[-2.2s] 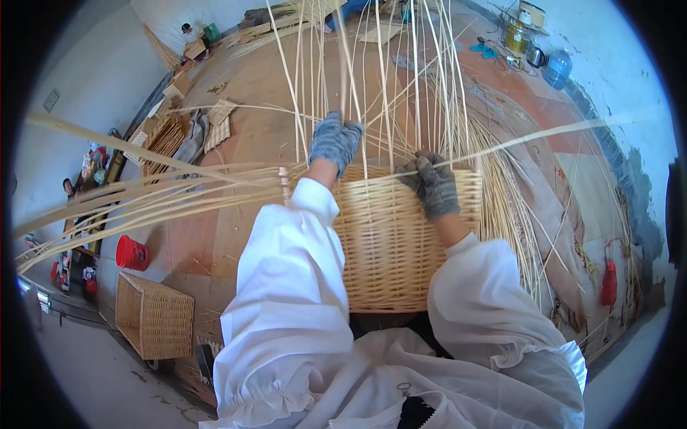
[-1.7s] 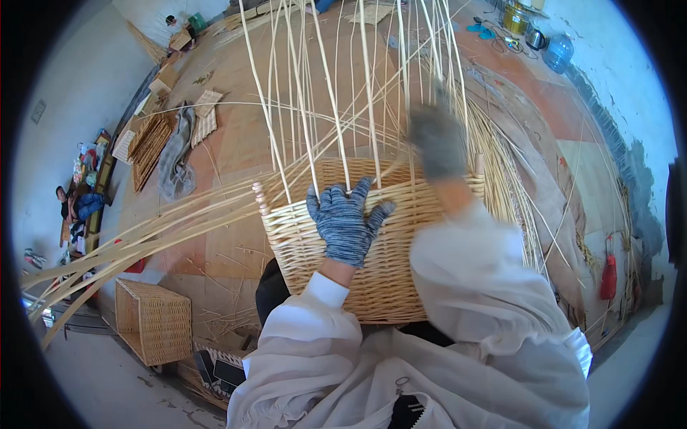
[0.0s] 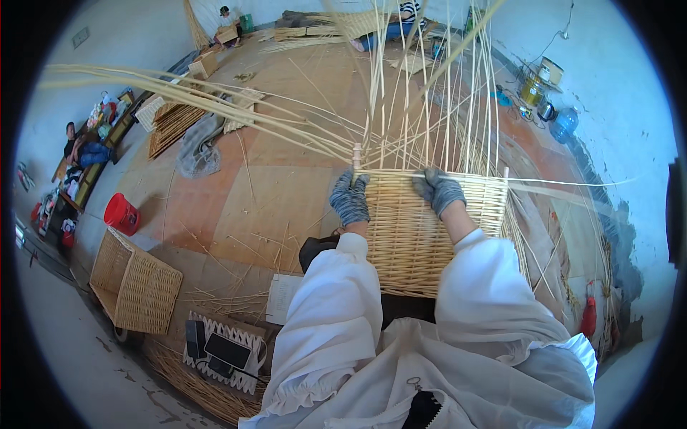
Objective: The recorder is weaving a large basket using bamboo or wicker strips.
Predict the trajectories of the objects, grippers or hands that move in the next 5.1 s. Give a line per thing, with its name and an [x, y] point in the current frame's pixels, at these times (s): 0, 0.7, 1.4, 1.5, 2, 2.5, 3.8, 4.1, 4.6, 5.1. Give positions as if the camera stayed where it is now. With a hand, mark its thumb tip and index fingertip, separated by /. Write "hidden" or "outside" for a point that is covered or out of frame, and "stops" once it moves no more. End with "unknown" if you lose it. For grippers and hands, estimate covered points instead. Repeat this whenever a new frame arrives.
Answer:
partly woven wicker basket with upright stakes: [421, 227] [417, 229] [410, 229] [418, 227] [425, 228] [423, 221] [433, 223] [433, 226] [439, 220] [436, 214]
long thin wicker weaving strip: [467, 54] [397, 165] [413, 157] [522, 162] [543, 176] [533, 168] [478, 126] [553, 149] [540, 151] [550, 172]
left hand: [365, 178]/[350, 170] [372, 174]/[352, 166] [356, 168]/[339, 175] [361, 165]/[344, 173] [383, 156]/[374, 151] [398, 165]/[385, 156] [448, 175]/[432, 166] [458, 168]/[436, 178] [508, 208]/[493, 183] [440, 188]/[426, 172]
right hand: [423, 168]/[420, 166] [405, 177]/[401, 175] [419, 145]/[416, 142] [439, 163]/[437, 162] [439, 171]/[439, 170] [441, 172]/[442, 170] [463, 123]/[467, 104] [519, 170]/[523, 162] [515, 160]/[513, 163] [462, 161]/[458, 156]

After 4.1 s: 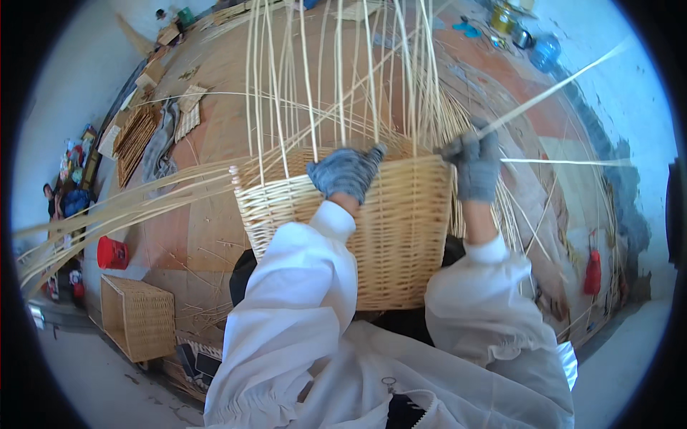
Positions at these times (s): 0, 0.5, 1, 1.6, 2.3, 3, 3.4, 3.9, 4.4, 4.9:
partly woven wicker basket with upright stakes: [354, 231] [354, 228] [326, 240] [320, 240] [344, 234] [343, 230] [337, 231] [345, 226] [330, 231] [319, 234]
long thin wicker weaving strip: [521, 109] [504, 105] [513, 158] [264, 78] [477, 224] [297, 179] [357, 111] [425, 161] [507, 150] [181, 79]
left hand: [378, 149]/[355, 163] [458, 197]/[436, 159] [339, 193]/[314, 177] [255, 195]/[249, 193] [289, 178]/[282, 174] [299, 160]/[283, 168] [361, 176]/[337, 157] [397, 164]/[374, 140] [400, 177]/[372, 151] [269, 187]/[254, 177]
right hand: [468, 142]/[476, 127] [471, 118]/[469, 122] [353, 157]/[348, 150] [267, 128]/[268, 124] [331, 219]/[314, 210] [335, 143]/[327, 147] [378, 102]/[379, 94] [437, 131]/[433, 127] [491, 159]/[489, 147] [210, 159]/[207, 143]

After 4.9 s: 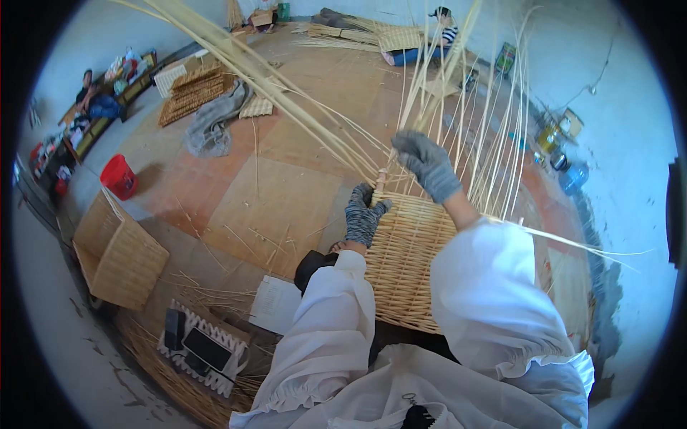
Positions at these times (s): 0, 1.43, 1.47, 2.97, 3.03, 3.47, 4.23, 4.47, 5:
partly woven wicker basket with upright stakes: [413, 257] [429, 255] [429, 254] [427, 256] [432, 259] [435, 257] [458, 258] [447, 257] [448, 261]
long thin wicker weaving strip: [440, 91] [434, 221] [465, 292] [553, 195] [553, 200] [462, 204] [549, 220] [513, 175] [573, 215]
left hand: [388, 203]/[374, 189] [401, 192]/[381, 180] [400, 192]/[381, 180] [386, 188]/[384, 181] [395, 190]/[392, 180] [431, 203]/[418, 198] [464, 196]/[444, 170] [469, 209]/[459, 202] [481, 212]/[462, 212]
right hand: [400, 155]/[396, 141] [420, 207]/[419, 199] [414, 213]/[412, 205] [458, 190]/[456, 192] [461, 194]/[459, 195] [469, 193]/[471, 190] [507, 209]/[507, 206] [488, 193]/[488, 185] [540, 221]/[541, 216]

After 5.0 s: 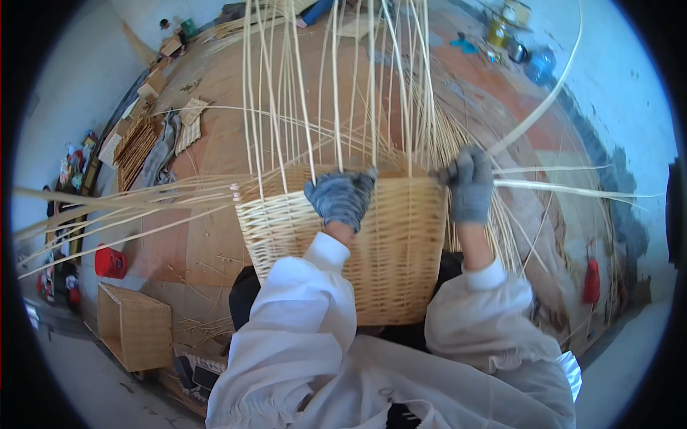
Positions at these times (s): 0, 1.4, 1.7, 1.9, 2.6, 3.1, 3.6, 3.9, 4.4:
partly woven wicker basket with upright stakes: [354, 247] [351, 239] [378, 236] [335, 226] [349, 229] [332, 250] [312, 250] [320, 252] [334, 252]
long thin wicker weaving strip: [526, 123] [468, 180] [438, 69] [441, 75] [452, 95] [461, 113] [308, 75] [428, 78] [342, 137]
left hand: [376, 170]/[358, 177] [398, 175]/[398, 172] [411, 121]/[413, 116] [461, 148]/[456, 122] [253, 214]/[245, 202] [270, 206]/[264, 187] [279, 184]/[276, 193] [273, 174]/[276, 184] [350, 211]/[327, 175]
right hand: [464, 155]/[466, 145] [438, 171]/[440, 162] [416, 169]/[424, 160] [437, 170]/[447, 174] [207, 229]/[209, 220] [344, 169]/[344, 172] [290, 127]/[282, 117] [333, 137]/[332, 121] [343, 126]/[342, 112]

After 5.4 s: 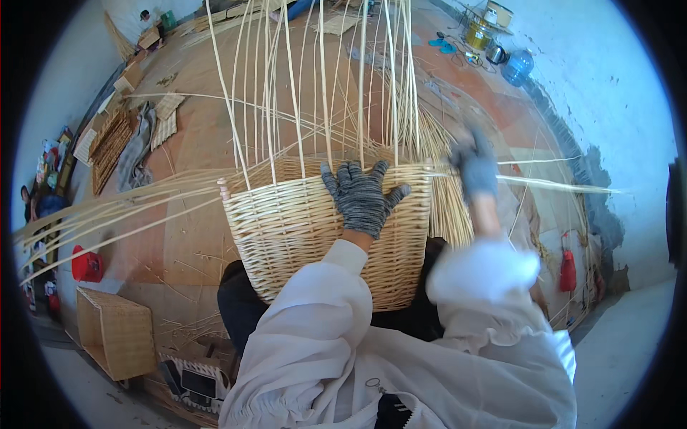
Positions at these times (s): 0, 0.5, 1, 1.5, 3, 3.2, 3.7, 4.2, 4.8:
long thin wicker weaving strip: [451, 161] [442, 153] [430, 141] [221, 68] [309, 129] [318, 121] [480, 139] [501, 155] hidden
left hand: [406, 188]/[379, 159] [242, 203]/[224, 191] [246, 197]/[230, 187] [250, 182]/[250, 188] [310, 170]/[295, 176] [300, 164]/[285, 172] [325, 162]/[296, 134] [387, 186]/[360, 164] [324, 194]/[303, 177]
right hand: [459, 148]/[463, 125] [214, 236]/[208, 213] [298, 166]/[300, 160] [246, 111]/[242, 98] [318, 103]/[314, 88] [332, 91]/[332, 79] [392, 145]/[394, 139] [463, 141]/[460, 133] [401, 159]/[402, 146]

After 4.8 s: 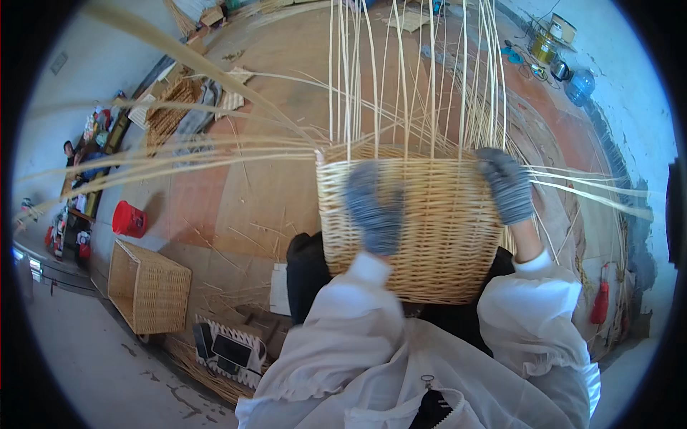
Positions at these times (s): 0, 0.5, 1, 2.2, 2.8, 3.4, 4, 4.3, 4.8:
partly woven wicker basket with upright stakes: [413, 227] [397, 228] [401, 226] [408, 213] [419, 220] [421, 216] [423, 207] [415, 214] [398, 221]
long thin wicker weaving strip: hidden hidden [372, 94] [413, 151] [399, 63] [548, 125] [491, 98] [541, 170] hidden
left hand: [418, 181]/[399, 162] [344, 172]/[328, 159] [334, 178]/[319, 165] [383, 164]/[372, 153] [437, 179]/[424, 150] [431, 149]/[415, 151] [501, 178]/[480, 149] [494, 175]/[472, 154] [349, 165]/[333, 155]
right hand: [488, 161]/[490, 149] [358, 136]/[361, 135] [392, 180]/[390, 171] [433, 109]/[429, 100] [422, 103]/[422, 88] [503, 127]/[496, 120] [495, 109]/[492, 93] [551, 168]/[549, 158] [328, 155]/[320, 143]

